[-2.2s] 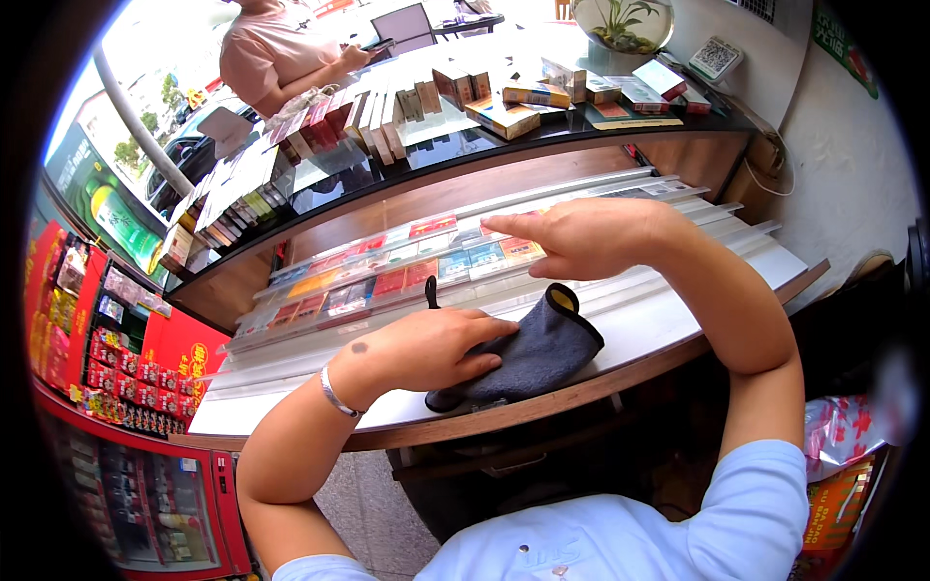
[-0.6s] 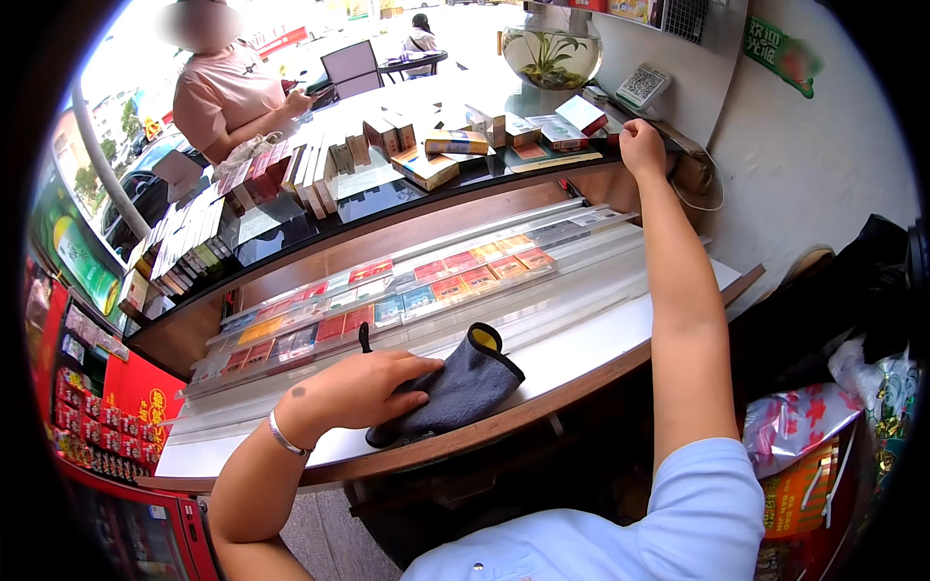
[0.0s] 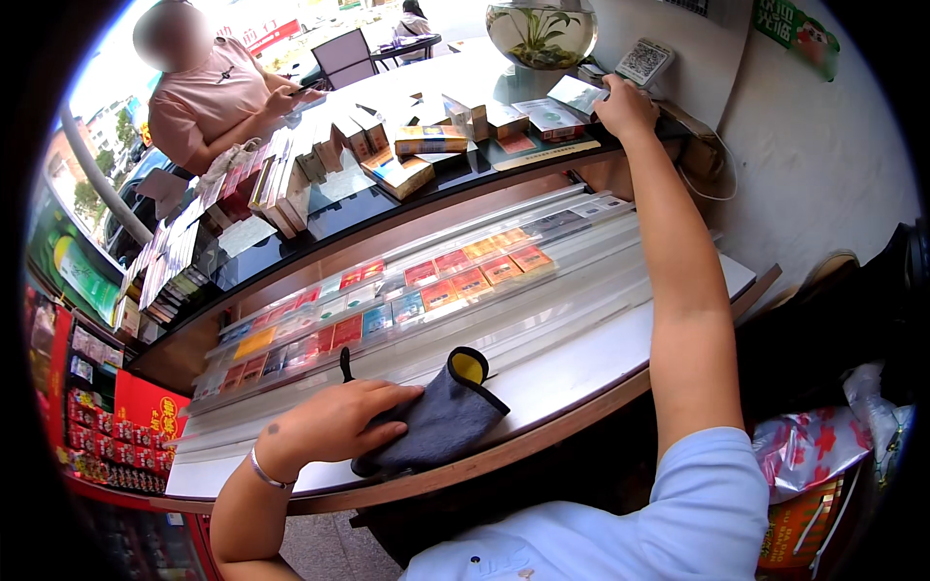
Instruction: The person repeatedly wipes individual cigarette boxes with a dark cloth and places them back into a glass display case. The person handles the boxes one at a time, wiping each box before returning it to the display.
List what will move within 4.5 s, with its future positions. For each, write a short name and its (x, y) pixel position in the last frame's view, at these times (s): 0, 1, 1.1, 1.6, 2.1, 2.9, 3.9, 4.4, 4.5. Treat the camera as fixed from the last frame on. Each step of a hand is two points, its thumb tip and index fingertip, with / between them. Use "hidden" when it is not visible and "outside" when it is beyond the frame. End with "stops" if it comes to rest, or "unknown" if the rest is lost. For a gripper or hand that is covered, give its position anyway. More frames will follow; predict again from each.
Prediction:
dark gray and yellow cloth: (443, 418) (444, 417) (422, 419) (422, 419) (395, 430) (328, 442) (284, 326) (355, 287) (376, 255)
gray and red cigarette box: (578, 96) (516, 60) (427, 126) (311, 352) (256, 301) (326, 319) (359, 367) (376, 389) (369, 380)
left hand: (401, 431)/(416, 393) (399, 418)/(415, 378) (373, 376)/(392, 336) (332, 354)/(360, 311) (243, 287)/(257, 246) (280, 341)/(346, 302) (277, 331)/(328, 292) (349, 306)/(425, 338) (343, 304)/(421, 340)
right hand: (585, 98)/(600, 80) (547, 34)/(528, 41) (471, 67)/(446, 76) (337, 118)/(337, 75) (383, 423)/(366, 396) (330, 403)/(289, 404) (331, 411)/(267, 360) (339, 267)/(349, 256) (363, 213)/(371, 214)

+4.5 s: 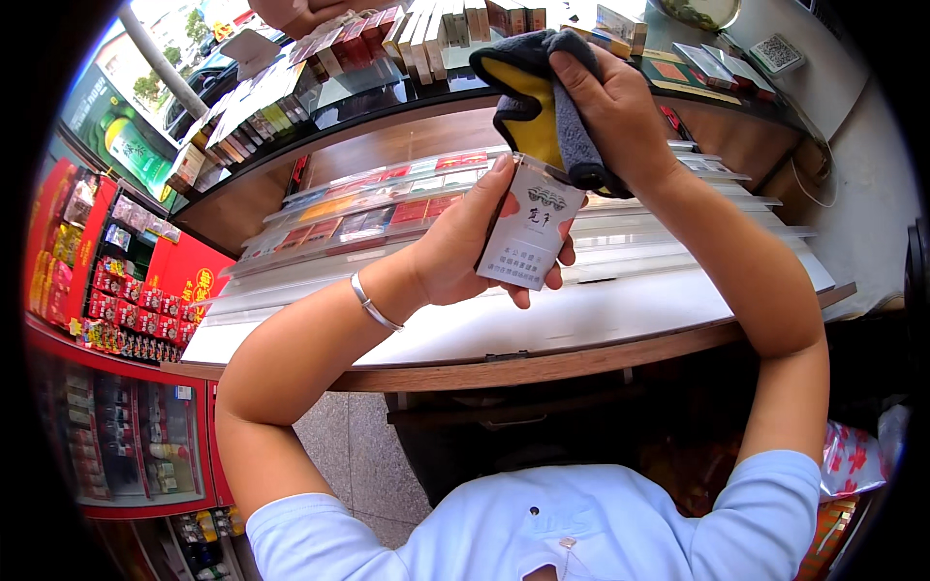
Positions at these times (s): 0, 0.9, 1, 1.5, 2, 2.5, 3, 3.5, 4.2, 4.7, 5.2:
dark gray and yellow cloth: (545, 109) (559, 110) (529, 189) (557, 183) (562, 228) (567, 147) (513, 247) (526, 296) stops
gray and red cigarette box: (530, 224) (516, 192) (488, 206) (526, 172) (496, 150) (487, 156) (439, 120) (474, 136) (496, 157) (490, 139) (683, 166)
left hand: (499, 145)/(571, 209) (535, 234)/(525, 162) (520, 225)/(509, 163) (545, 217)/(526, 165) (516, 201)/(515, 125) (499, 183)/(484, 153) (436, 110)/(448, 119) (453, 133)/(467, 122) (492, 183)/(489, 126) (450, 121)/(480, 153) (494, 192)/(508, 189)
right hand: (556, 58)/(546, 71) (576, 59)/(540, 80) (529, 124)/(496, 118) (543, 98)/(503, 130) (514, 148)/(509, 170) (546, 104)/(547, 121) (492, 328)/(475, 310) (549, 125)/(545, 123) (532, 128)/(512, 118) (536, 171)/(520, 100) (701, 173)/(709, 170)

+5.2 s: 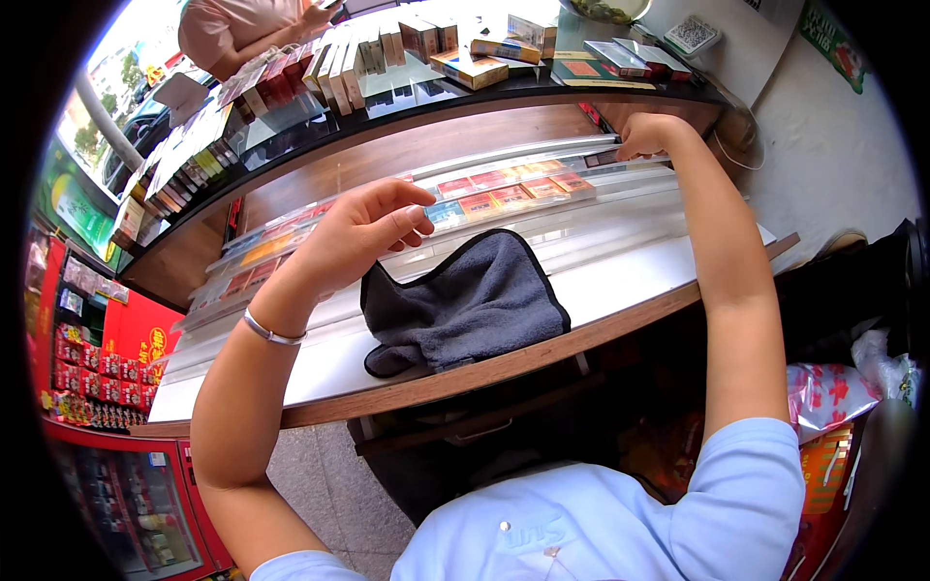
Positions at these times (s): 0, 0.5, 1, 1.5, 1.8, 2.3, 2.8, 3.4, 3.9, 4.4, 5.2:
dark gray and yellow cloth: (465, 308) (465, 308) (465, 308) (465, 308) (465, 308) (455, 294) (406, 138) (380, 237) (466, 123) (376, 186) (496, 311)
gray and red cigarette box: (606, 157) (598, 181) stops
gray and red cigarette box: (532, 33) (532, 33) (532, 33) (477, 4) (338, 166) (365, 193) (443, 234) (432, 219) (422, 206) (404, 191) (371, 164)
left hand: (420, 209)/(434, 205) (428, 245)/(436, 228) (431, 274)/(438, 251) (405, 181)/(391, 116) (257, 126)/(338, 87) (289, 126)/(379, 119) (400, 163)/(459, 175) (391, 170)/(431, 166) (409, 174)/(437, 164) (368, 165)/(425, 175) (330, 141)/(341, 106)
right hand: (625, 162)/(634, 157) (591, 183)/(602, 172) (547, 17)/outside outside (410, 247)/(395, 230) (470, 263)/(438, 247) (430, 136)/(411, 95) (408, 185)/(367, 159) (475, 82)/(442, 68) (400, 217)/(379, 201) (413, 209)/(454, 170)

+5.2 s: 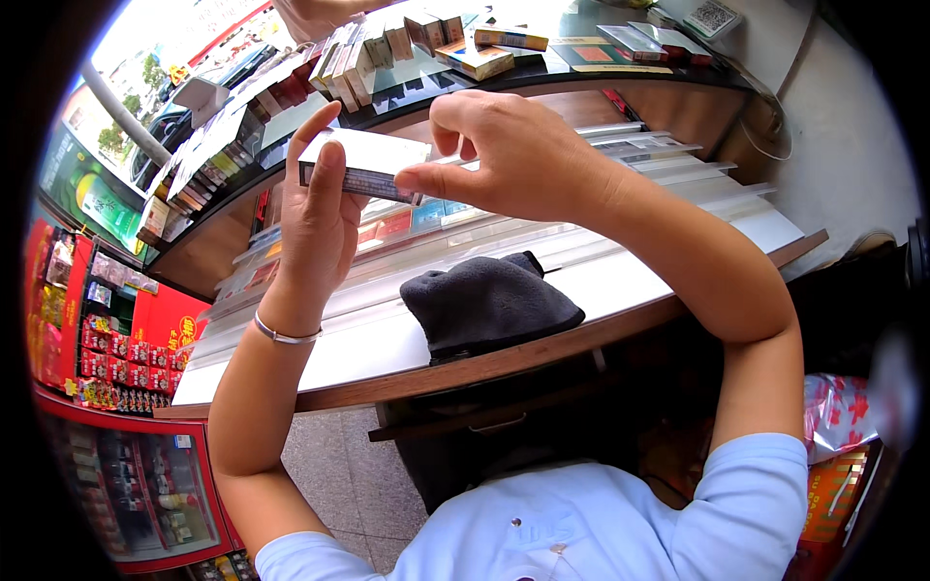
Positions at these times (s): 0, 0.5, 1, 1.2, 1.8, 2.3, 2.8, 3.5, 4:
dark gray and yellow cloth: (487, 305) (487, 305) (487, 305) (487, 305) (487, 305) (487, 305) (487, 305) (504, 306) (510, 310)
gray and red cigarette box: (363, 164) (617, 152) (642, 160) stops
left hand: (319, 146)/(337, 109) (442, 211)/(433, 159) (465, 266)/(468, 205) (466, 269)/(470, 205) (466, 274)/(475, 214) (470, 276)/(486, 220) (469, 284)/(487, 232) (469, 299)/(495, 260) (473, 298)/(496, 263)
right hand: (403, 206)/(450, 165) (619, 154)/(622, 141) (645, 161)/(663, 155) (633, 162)/(650, 162) (635, 157)/(646, 154) (660, 79)/(663, 86) (688, 84)/(692, 92) (672, 93)/(674, 98) (660, 97)/(662, 102)

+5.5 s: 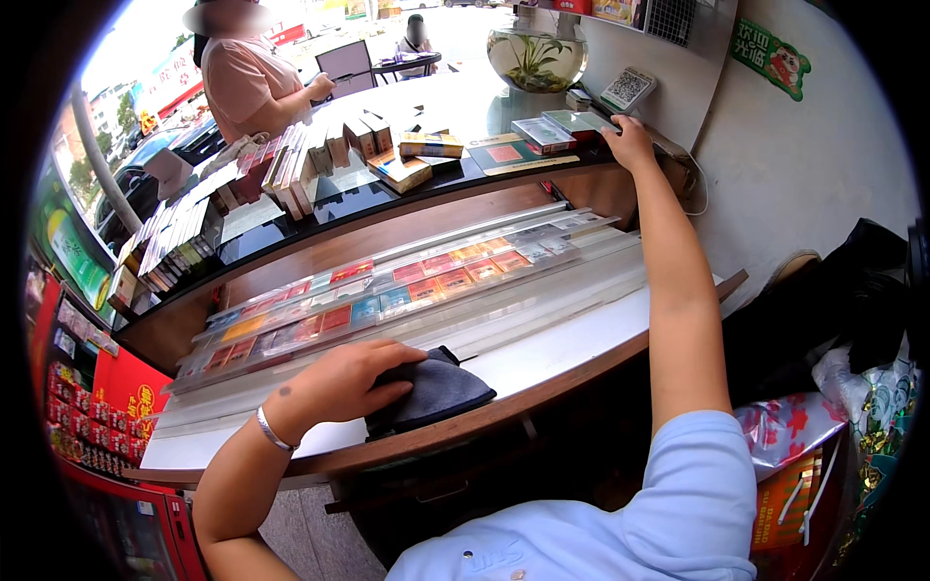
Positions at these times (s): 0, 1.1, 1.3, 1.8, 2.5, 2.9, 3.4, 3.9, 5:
dark gray and yellow cloth: (432, 392) (411, 395) (411, 395) (425, 372) (433, 208) (361, 262) (392, 354) (406, 369) (402, 387)
pale green cigarette box: (586, 123) (300, 255) (297, 263) (310, 272) (392, 326) (378, 301) (335, 270) (314, 264) (353, 272)
left hand: (407, 389)/(422, 359) (288, 271)/(299, 223) (278, 260)/(301, 241) (281, 270)/(329, 251) (367, 315)/(417, 271) (391, 333)/(356, 265) (347, 302)/(312, 226) (288, 256)/(340, 256) (343, 294)/(357, 277)
right hand: (604, 128)/(613, 119) (339, 273)/(332, 231) (332, 319)/(328, 274) (418, 364)/(384, 366) (441, 171)/(425, 158) (408, 220)/(362, 202) (390, 331)/(353, 317) (403, 328)/(407, 330) (357, 306)/(354, 240)

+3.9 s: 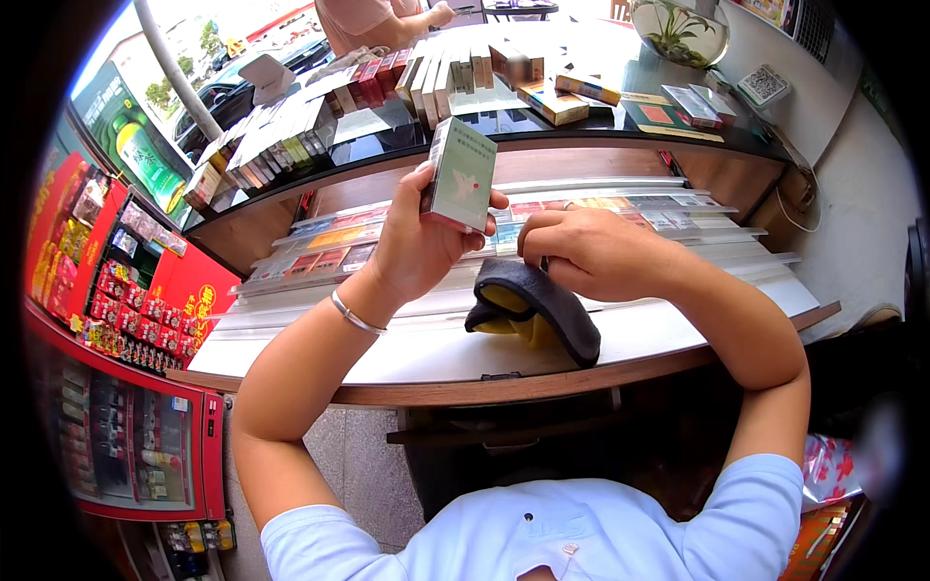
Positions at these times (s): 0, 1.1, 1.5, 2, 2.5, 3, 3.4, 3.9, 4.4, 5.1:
dark gray and yellow cloth: (535, 308) (524, 326) (552, 335) (556, 336) (556, 333) (552, 333) (525, 327) (507, 330) (423, 223) (515, 144)
pale green cigarette box: (459, 176) (496, 194) (715, 203) (702, 218) stops
pale green cigarette box: (713, 102) (713, 102) (713, 102) (713, 102) (713, 102) (734, 97) (472, 119) (441, 199) (448, 201) (458, 204)
left hand: (429, 162)/(490, 173) (483, 214)/(495, 201) (528, 330)/(552, 306) (524, 340)/(552, 311) (528, 337)/(553, 308) (530, 329)/(552, 297) (447, 179)/(441, 139) (410, 148)/(439, 137) (433, 189)/(473, 157) (427, 165)/(467, 167)
right hand: (545, 263)/(545, 267) (495, 230)/(500, 161) (720, 210)/(725, 205) (698, 212)/(709, 214) (727, 100)/(731, 98) (738, 107)/(756, 112) (501, 138)/(513, 102) (529, 341)/(506, 315) (467, 269)/(426, 222) (521, 140)/(503, 125)

